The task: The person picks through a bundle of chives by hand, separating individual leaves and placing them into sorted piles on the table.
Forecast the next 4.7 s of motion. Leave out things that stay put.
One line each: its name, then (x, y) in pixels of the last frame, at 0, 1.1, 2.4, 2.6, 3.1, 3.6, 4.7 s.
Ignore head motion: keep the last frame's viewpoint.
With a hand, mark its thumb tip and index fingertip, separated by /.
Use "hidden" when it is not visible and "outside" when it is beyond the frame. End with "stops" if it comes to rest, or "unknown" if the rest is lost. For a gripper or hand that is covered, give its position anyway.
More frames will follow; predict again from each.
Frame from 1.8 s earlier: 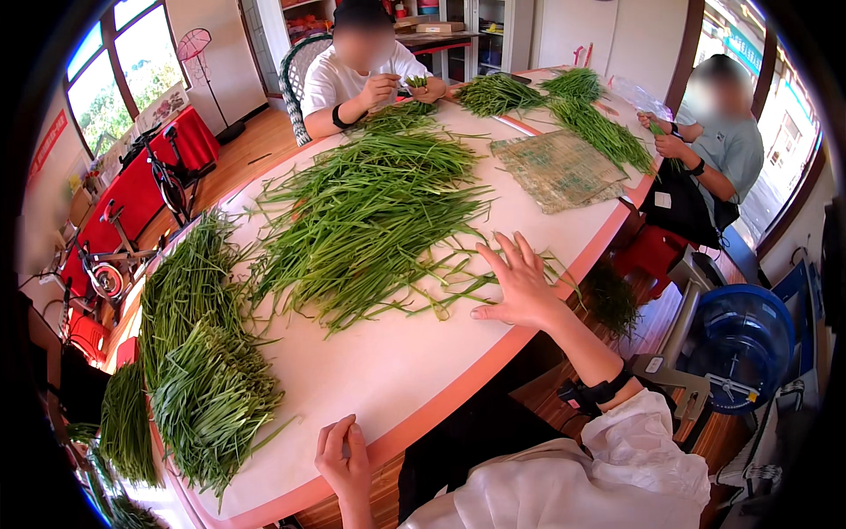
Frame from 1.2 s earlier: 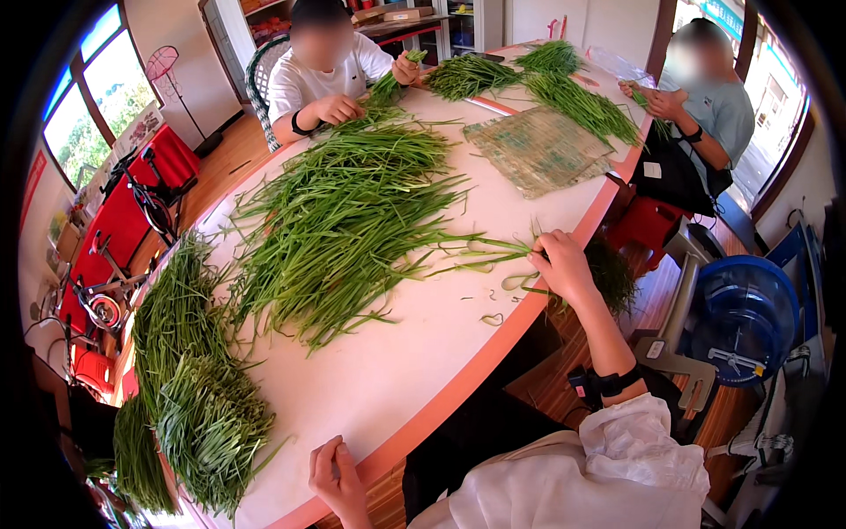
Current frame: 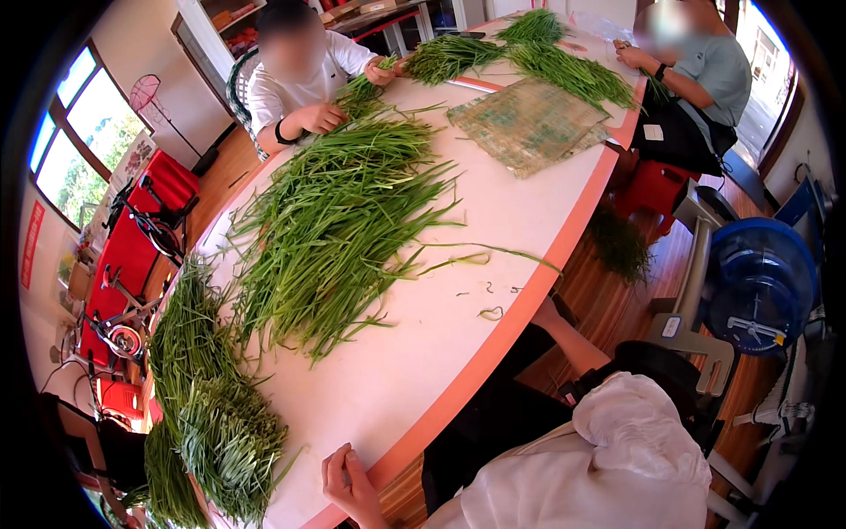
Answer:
short chive scrap: (465, 259) (465, 259) (521, 221) (574, 245) (569, 276) hidden hidden
left hand: (349, 456)/(347, 449) (344, 461)/(341, 452) (341, 462)/(340, 454) (342, 464)/(341, 455) (348, 463)/(346, 454) (342, 461)/(341, 453) (346, 396)/(364, 391)
right hand: (511, 301)/(513, 290) (532, 309)/(533, 316) (537, 232)/(539, 232) (583, 253)/(579, 250) (578, 264)/(569, 276) (505, 305)/(510, 284) (480, 327)/(484, 304)

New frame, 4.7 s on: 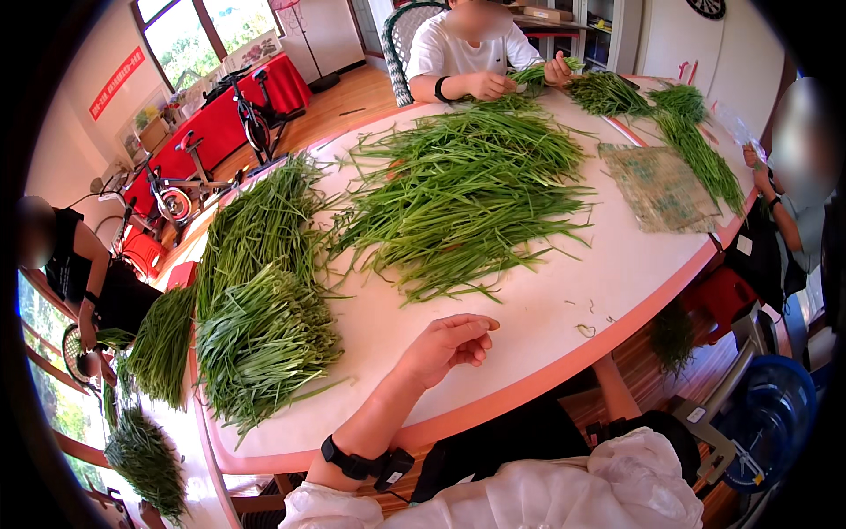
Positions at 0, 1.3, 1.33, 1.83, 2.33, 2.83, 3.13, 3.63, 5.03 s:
small bunch of chives: hidden hidden hidden hidden (450, 278) (422, 290) (430, 288) (418, 297) (432, 340)
thin chive leaf: hidden (487, 251) (497, 250) (561, 239) hidden hidden hidden hidden hidden
left hand: (483, 324)/(496, 327) (442, 311)/(457, 308) (442, 309)/(457, 307) (453, 301)/(467, 300) (446, 308)/(462, 305) (394, 276)/(410, 271) (389, 275)/(410, 268) (399, 277)/(425, 269) (399, 279)/(420, 274)
right hand: (567, 326)/(575, 309) (489, 252)/(489, 251) (501, 248)/(501, 248) (575, 241)/(575, 231) (452, 263)/(451, 256) (447, 293)/(444, 290) (457, 295)/(453, 294) (430, 289)/(424, 276) (453, 278)/(455, 282)

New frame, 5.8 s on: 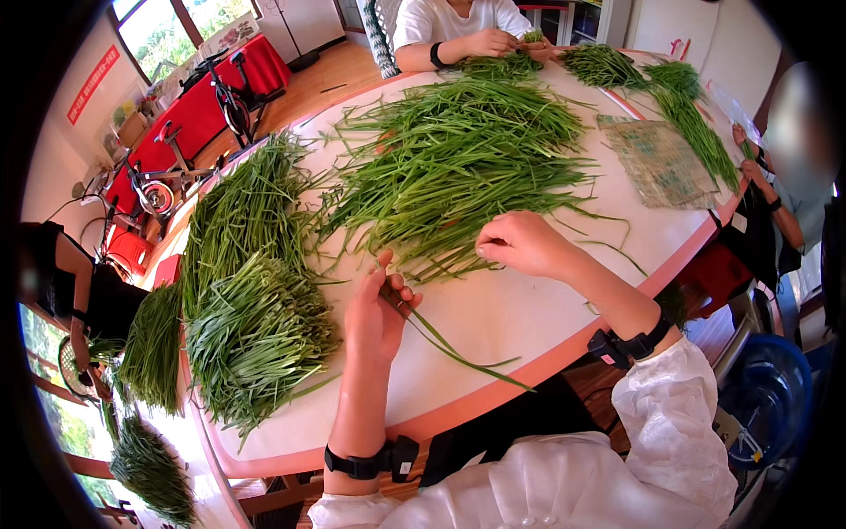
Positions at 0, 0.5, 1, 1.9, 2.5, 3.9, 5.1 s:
small bunch of chives: (423, 325) (415, 336) (424, 335) (429, 332) (438, 342) (422, 350) (430, 337)
left hand: (378, 272)/(390, 254) (382, 271)/(394, 258) (387, 269)/(400, 257) (396, 266)/(408, 259) (416, 270)/(432, 265) (399, 273)/(411, 268) (392, 268)/(406, 261)
right hand: (484, 259)/(485, 253) (458, 254)/(463, 251) (447, 259)/(450, 262) (514, 292)/(505, 294) (480, 314)/(468, 308) (438, 284)/(434, 288) (464, 265)/(466, 262)

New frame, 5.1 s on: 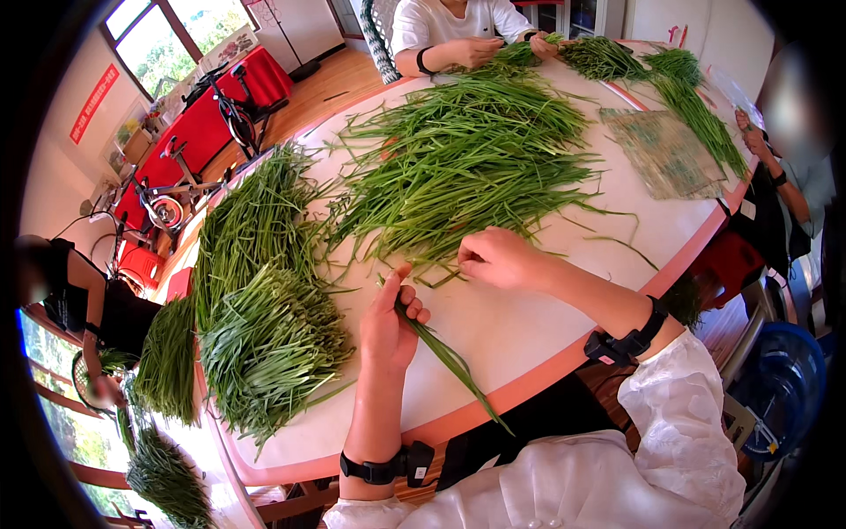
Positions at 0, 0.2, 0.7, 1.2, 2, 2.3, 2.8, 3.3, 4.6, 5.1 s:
small bunch of chives: (434, 343) (429, 341) (437, 341) (437, 356) (428, 346) (429, 351) (430, 358) (415, 350) (425, 362) (424, 350)
left hand: (393, 275)/(407, 267) (395, 274)/(410, 268) (404, 272)/(419, 265) (408, 275)/(423, 271) (397, 271)/(415, 265) (403, 275)/(415, 265) (416, 284)/(425, 275) (378, 277)/(385, 269) (419, 281)/(418, 276) (384, 271)/(394, 268)
right hand: (465, 268)/(468, 265) (487, 250)/(487, 257) (541, 235)/(535, 243) (460, 302)/(450, 312) (588, 225)/(585, 215) (487, 254)/(486, 249) (456, 282)/(453, 280) (522, 262)/(511, 264) (441, 264)/(440, 261) (570, 231)/(564, 226)

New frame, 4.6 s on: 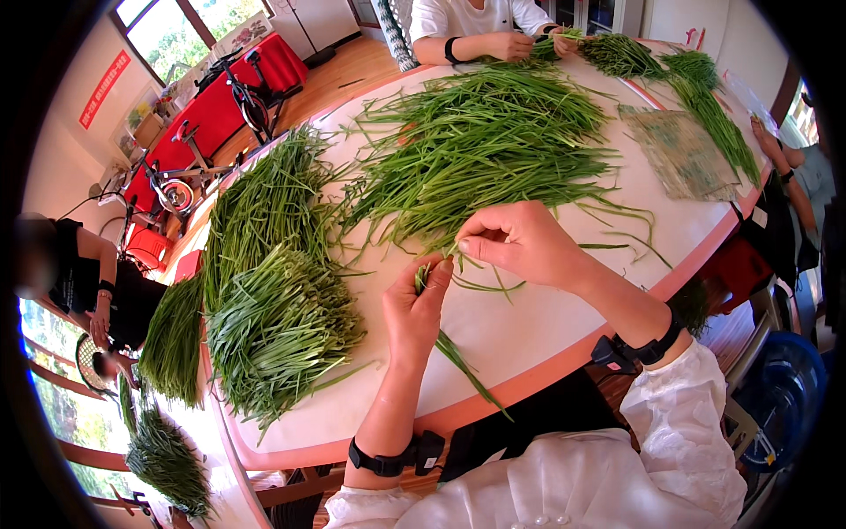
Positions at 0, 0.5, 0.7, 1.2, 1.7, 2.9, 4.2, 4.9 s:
small bunch of chives: (447, 346) (446, 334) (452, 320) (448, 312) (443, 329) (424, 339) (428, 326) (433, 346)
left hand: (444, 263)/(442, 259) (408, 252)/(418, 250) (409, 247)/(421, 246) (409, 246)/(423, 239) (402, 251)/(415, 242) (394, 259)/(408, 256) (387, 254)/(411, 257) (405, 264)/(421, 252)
right hand: (468, 246)/(466, 243) (593, 220)/(587, 214) (555, 244)/(555, 233) (650, 211)/(644, 205) (495, 233)/(496, 230) (466, 267)/(459, 253) (490, 301)/(496, 312) (468, 245)/(470, 247)

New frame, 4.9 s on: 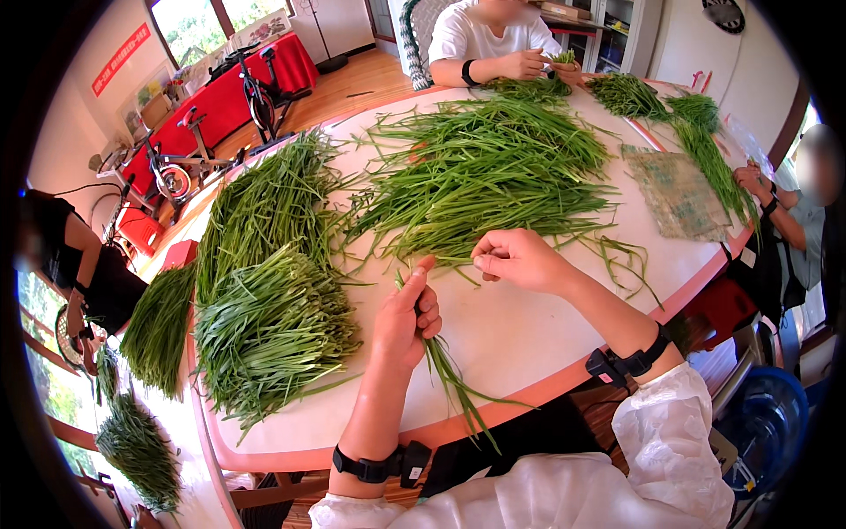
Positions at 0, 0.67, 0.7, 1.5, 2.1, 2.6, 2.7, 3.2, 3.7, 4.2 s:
small bunch of chives: (438, 354) (441, 341) (439, 340) (437, 348) (438, 352) (436, 347) (437, 347) (444, 348) (454, 344) (461, 335)
right hand: (480, 261)/(481, 262) (487, 302)/(479, 314) (491, 304)/(483, 317) (484, 247)/(482, 239) (485, 260)/(488, 248) (468, 284)/(465, 286) (479, 279)/(475, 284) (470, 285)/(467, 292) (463, 269)/(450, 276) (527, 255)/(528, 280)

